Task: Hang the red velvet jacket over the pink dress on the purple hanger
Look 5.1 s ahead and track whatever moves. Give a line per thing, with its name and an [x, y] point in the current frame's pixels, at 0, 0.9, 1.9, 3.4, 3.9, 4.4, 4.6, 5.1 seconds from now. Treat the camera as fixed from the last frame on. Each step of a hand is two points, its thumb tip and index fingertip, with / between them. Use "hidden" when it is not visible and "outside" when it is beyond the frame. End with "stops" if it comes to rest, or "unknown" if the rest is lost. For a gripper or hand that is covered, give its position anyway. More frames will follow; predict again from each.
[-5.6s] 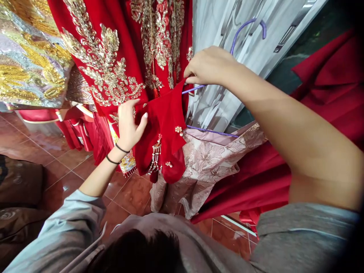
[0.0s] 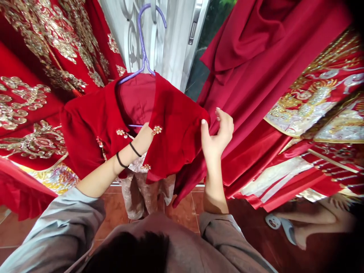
red velvet jacket: [151, 121] [154, 125] [143, 130] [156, 126] [151, 130] [149, 130] [149, 134] [145, 139]
right hand: [202, 121]/[205, 112] [161, 138]/[169, 127] [145, 133]/[144, 134] [124, 158]/[126, 138] [179, 170]/[173, 176] [167, 171]/[171, 177] [166, 138]/[162, 136] [105, 70]/[109, 75]

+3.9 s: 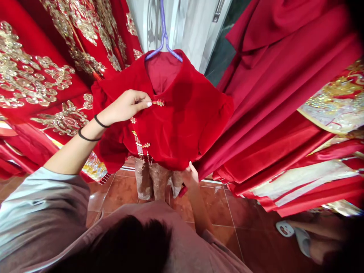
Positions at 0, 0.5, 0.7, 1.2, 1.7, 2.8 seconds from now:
red velvet jacket: [164, 118] [163, 117] [162, 120] [158, 125] [159, 120] [161, 117]
left hand: [153, 105]/[149, 110] [152, 105]/[152, 109] [151, 105]/[153, 109] [147, 105]/[150, 110] [148, 102]/[151, 102] [142, 104]/[133, 80]
right hand: [189, 161]/[182, 166] [177, 159]/[180, 166] [180, 124]/[175, 122] [124, 49]/[127, 56] [159, 92]/[160, 91] [160, 117]/[175, 96]

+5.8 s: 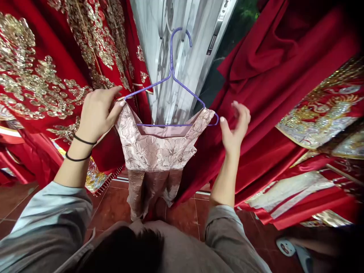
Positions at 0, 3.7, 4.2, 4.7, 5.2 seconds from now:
pink floral dress: [158, 155] [161, 179] [162, 174] [165, 165] [152, 152]
right hand: [218, 119]/[223, 109] [238, 125]/[276, 102] unknown

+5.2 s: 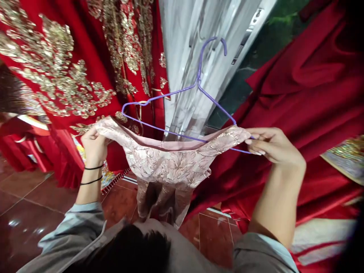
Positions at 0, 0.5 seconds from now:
left hand: [111, 129]/[107, 124] [110, 123]/[103, 114]
right hand: [242, 139]/[238, 134] [241, 126]/[244, 123]

